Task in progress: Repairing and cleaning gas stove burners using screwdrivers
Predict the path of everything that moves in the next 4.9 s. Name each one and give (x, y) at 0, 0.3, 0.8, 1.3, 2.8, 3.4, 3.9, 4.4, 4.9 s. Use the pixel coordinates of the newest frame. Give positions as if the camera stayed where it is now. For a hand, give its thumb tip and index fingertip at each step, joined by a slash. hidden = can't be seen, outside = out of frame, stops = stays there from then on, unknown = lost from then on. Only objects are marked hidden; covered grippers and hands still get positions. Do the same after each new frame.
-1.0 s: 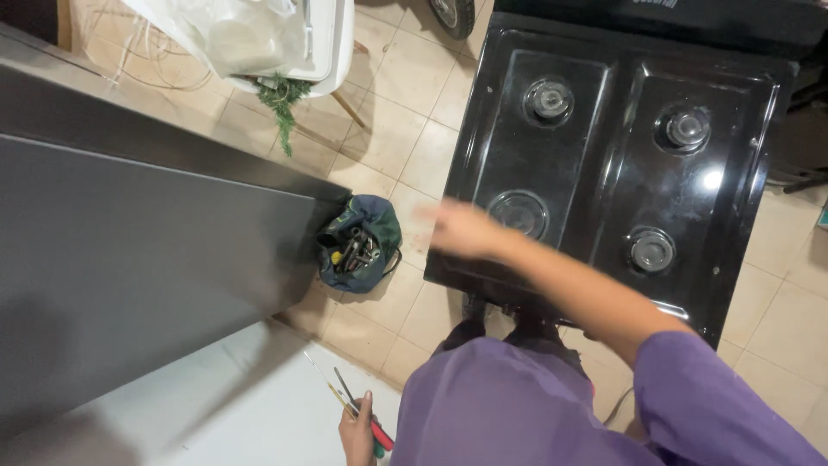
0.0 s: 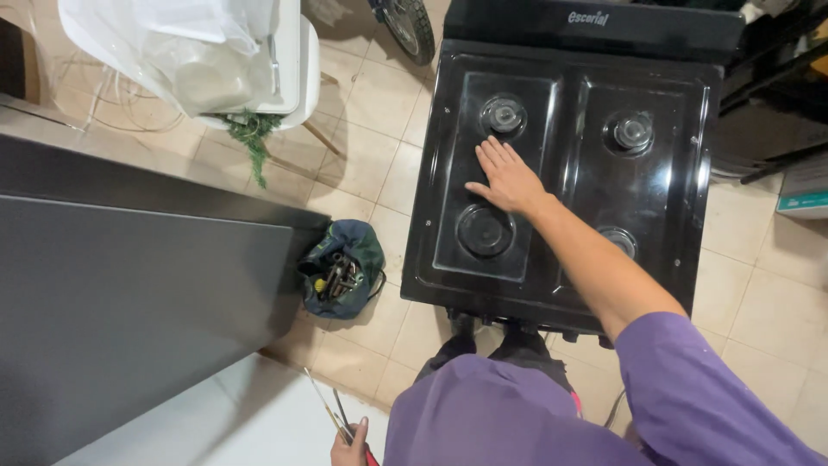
bunch of screwdrivers with red and green handles: (345, 430) (345, 422) (364, 397) (357, 395) (353, 344) (366, 267) (534, 322) (583, 435) (553, 295)
left hand: (365, 416)/(363, 426) (359, 407)/(360, 417) (374, 381)/(373, 390) (372, 383)/(368, 395) (372, 338)/(365, 347) (376, 249)/(379, 268) (546, 306)/(540, 316) (583, 407)/(588, 422) (576, 286)/(564, 291)
right hand: (468, 186)/(478, 145) (525, 229)/(528, 188) (527, 325)/(531, 282) (460, 338)/(453, 308) (631, 450)/(640, 454) (725, 394)/(716, 390) (670, 225)/(675, 188) (702, 142)/(721, 94) (719, 160)/(724, 125)

